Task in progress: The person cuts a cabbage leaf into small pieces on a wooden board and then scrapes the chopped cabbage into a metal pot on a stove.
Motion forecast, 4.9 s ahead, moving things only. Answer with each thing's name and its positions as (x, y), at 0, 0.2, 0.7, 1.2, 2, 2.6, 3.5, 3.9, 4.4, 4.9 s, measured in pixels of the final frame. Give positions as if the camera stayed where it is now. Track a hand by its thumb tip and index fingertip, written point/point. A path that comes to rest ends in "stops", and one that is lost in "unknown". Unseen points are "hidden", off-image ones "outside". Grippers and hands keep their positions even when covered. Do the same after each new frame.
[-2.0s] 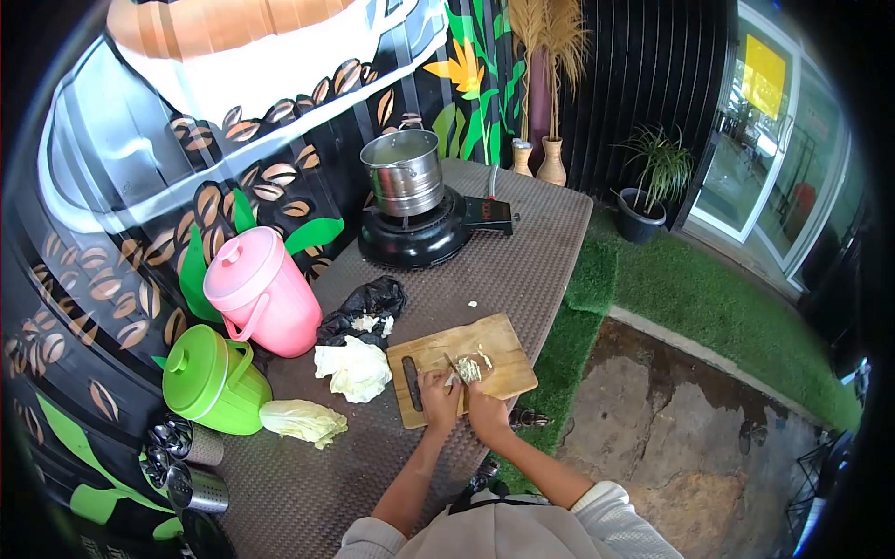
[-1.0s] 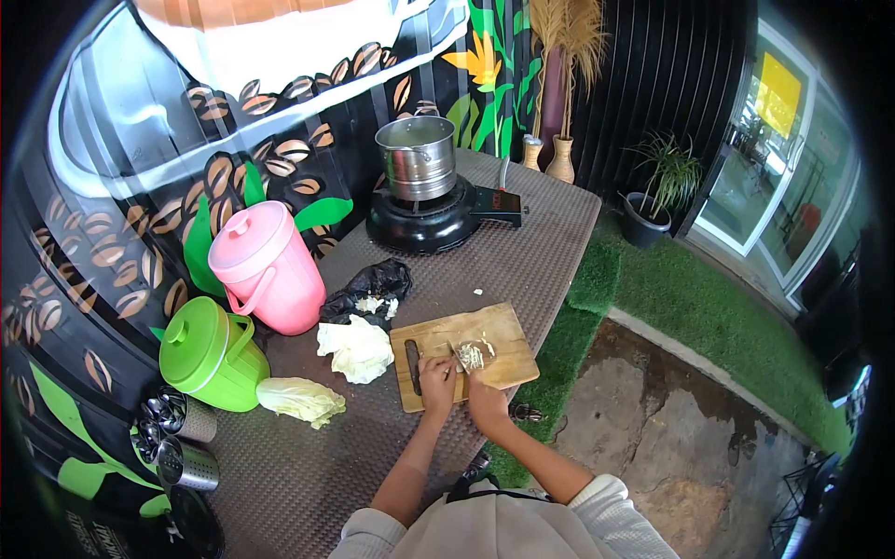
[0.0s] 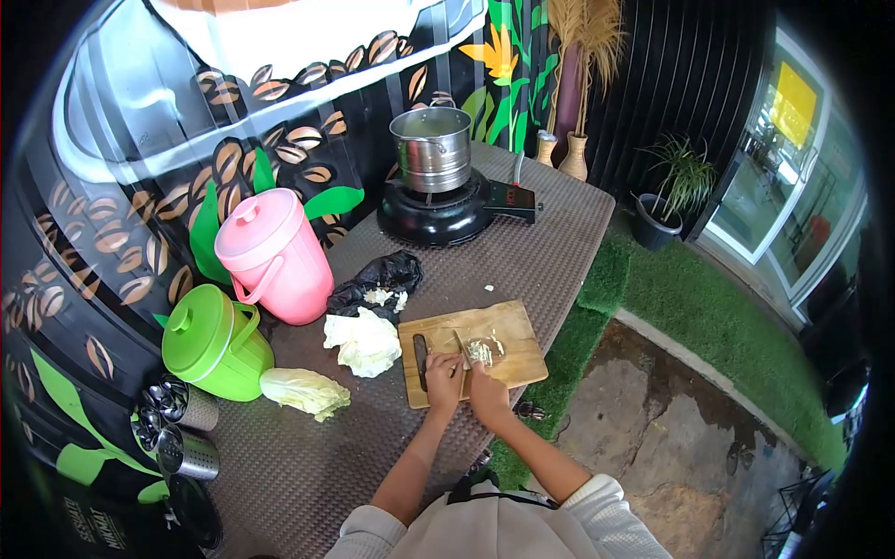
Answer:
small kitchen knife: (464, 349) (469, 354) (470, 357) (469, 359) (466, 353) (466, 361) (466, 361) (479, 352) (484, 357) (475, 357)
right hand: (476, 382)/(481, 377) (480, 383)/(485, 375) (478, 383)/(485, 375) (479, 391)/(483, 381) (478, 382)/(482, 372) (476, 394)/(481, 386) (475, 393)/(480, 385) (485, 374)/(497, 370) (493, 384)/(501, 382) (485, 386)/(493, 382)

